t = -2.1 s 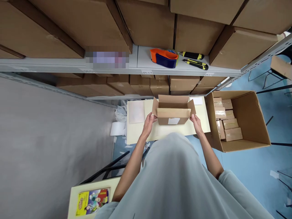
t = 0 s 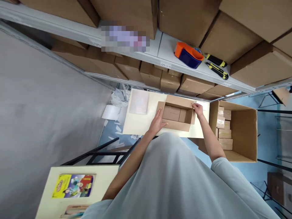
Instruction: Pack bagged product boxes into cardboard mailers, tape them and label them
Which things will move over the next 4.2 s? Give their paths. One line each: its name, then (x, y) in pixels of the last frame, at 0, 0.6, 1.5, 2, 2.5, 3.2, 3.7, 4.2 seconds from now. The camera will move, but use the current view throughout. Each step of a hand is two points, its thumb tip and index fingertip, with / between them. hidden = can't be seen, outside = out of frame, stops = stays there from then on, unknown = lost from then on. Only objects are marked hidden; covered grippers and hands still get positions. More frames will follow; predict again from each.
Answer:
product box in translucent white bag: (139, 102) (138, 100) (137, 104) (171, 111) (182, 115) (181, 115) (176, 113) (173, 115)
left hand: (170, 123)/(164, 108) (134, 105)/(130, 100) (130, 100)/(129, 102) (166, 109)/(164, 109) (183, 112)/(179, 110) (181, 114)/(178, 112) (167, 115)/(165, 108) (165, 117)/(165, 112)
right hand: (192, 102)/(192, 106) (138, 104)/(143, 101) (137, 101)/(141, 99) (184, 109)/(183, 114) (196, 113)/(191, 116) (190, 115)/(189, 113) (185, 113)/(181, 112) (177, 116)/(174, 116)

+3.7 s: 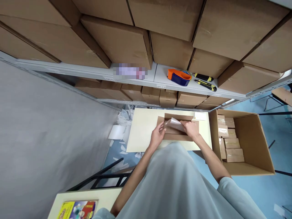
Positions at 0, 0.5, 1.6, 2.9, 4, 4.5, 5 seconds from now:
left hand: (166, 129)/(164, 122) (164, 131)/(164, 126) (165, 133)/(165, 127) (167, 128)/(170, 121) (168, 125)/(163, 124) (165, 124)/(164, 122) (174, 93)/(173, 90)
right hand: (183, 124)/(180, 124) (177, 129)/(175, 129) (191, 132)/(193, 128) (190, 127)/(191, 123) (189, 127)/(190, 126) (190, 127)/(190, 127) (189, 97)/(189, 93)

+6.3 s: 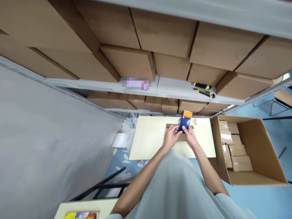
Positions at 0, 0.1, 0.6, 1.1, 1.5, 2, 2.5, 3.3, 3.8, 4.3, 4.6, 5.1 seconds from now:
orange and blue tape dispenser: (185, 121) (184, 126) (187, 134) (184, 140) (183, 142) (179, 146) (179, 147) (177, 149) (180, 150) (187, 133) (185, 129) (185, 126)
left hand: (181, 131)/(181, 128) (181, 135)/(180, 133) (177, 138)/(177, 134) (178, 140)/(180, 136) (176, 141)/(178, 138) (173, 140)/(174, 136) (172, 142)/(173, 143) (167, 140)/(168, 139) (166, 139)/(164, 131) (158, 129)/(154, 125) stops
right hand: (183, 126)/(181, 123) (183, 131)/(181, 128) (184, 138)/(181, 137) (181, 147)/(182, 141) (180, 150)/(180, 143) (177, 154)/(176, 145) (176, 154)/(176, 146) (175, 157)/(176, 154) (178, 156)/(180, 156) (182, 136)/(191, 138) (180, 130)/(189, 132) (180, 129)/(189, 130)

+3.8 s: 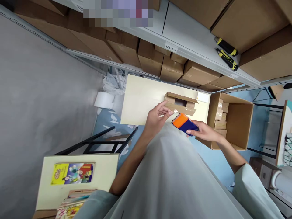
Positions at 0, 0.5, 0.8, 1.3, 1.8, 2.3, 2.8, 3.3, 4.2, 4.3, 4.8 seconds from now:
orange and blue tape dispenser: (185, 124) (193, 107) (190, 101) (191, 99) (190, 98) (187, 103) (186, 103) (186, 107) (187, 106) (189, 106) (206, 108)
left hand: (173, 112)/(170, 101) (160, 96)/(153, 90) (160, 97)/(153, 93) (158, 97)/(151, 93) (162, 97)/(154, 96) (161, 99)/(150, 93) (164, 101)/(153, 95) (167, 106)/(167, 100) (174, 104)/(171, 93) (174, 104)/(171, 93) (177, 102)/(171, 93)
right hand: (186, 132)/(186, 130) (192, 111)/(199, 114) (188, 104)/(195, 107) (189, 102)/(196, 104) (188, 99)/(196, 104) (184, 105)/(191, 106) (181, 107)/(189, 106) (179, 108)/(188, 110) (180, 108)/(188, 110) (181, 108)/(188, 110) (202, 109)/(204, 113)

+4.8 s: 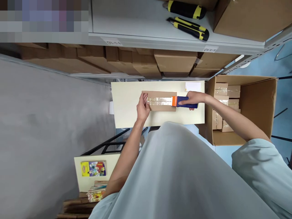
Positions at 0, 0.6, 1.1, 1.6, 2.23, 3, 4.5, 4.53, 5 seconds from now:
orange and blue tape dispenser: (184, 102) (194, 104) (189, 103) (163, 71) (135, 13) stops
left hand: (151, 101)/(144, 92) (152, 101)/(144, 92) (151, 100)/(148, 98) (125, 92)/(132, 92) (75, 10)/(106, 27) (167, 111)/(168, 110) (146, 101)/(145, 101) (147, 101)/(145, 100) (147, 100)/(146, 97)
right hand: (176, 105)/(186, 107) (187, 106)/(196, 108) (185, 105)/(190, 107) (164, 79)/(171, 72) (137, 21)/(140, 9) (166, 108)/(168, 109) (175, 101)/(175, 98) (174, 102)/(174, 98) (171, 103)/(175, 97)

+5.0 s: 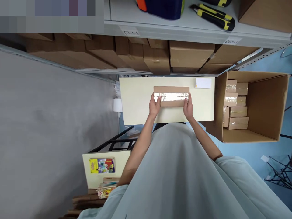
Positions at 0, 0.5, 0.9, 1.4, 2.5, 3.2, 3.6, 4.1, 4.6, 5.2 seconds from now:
white adhesive label: (203, 83) (203, 83) (203, 83) (203, 83) (203, 83) (204, 82) (211, 79) (216, 84) (216, 85) (225, 92)
left hand: (161, 96)/(158, 92) (157, 96)/(152, 87) (155, 104)/(153, 94) (158, 109)/(154, 101) (197, 93)/(199, 86) (196, 92)/(197, 87) (200, 90)/(202, 84) (201, 90)/(205, 84) (201, 92)/(205, 85) (209, 94)/(208, 86)
right hand: (184, 99)/(187, 93) (182, 97)/(185, 92) (182, 106)/(185, 101) (178, 112)/(183, 107) (196, 89)/(194, 84) (197, 86)/(194, 86) (216, 79)/(212, 81) (223, 85)/(218, 89) (221, 88)/(216, 90) (229, 93)/(223, 96)

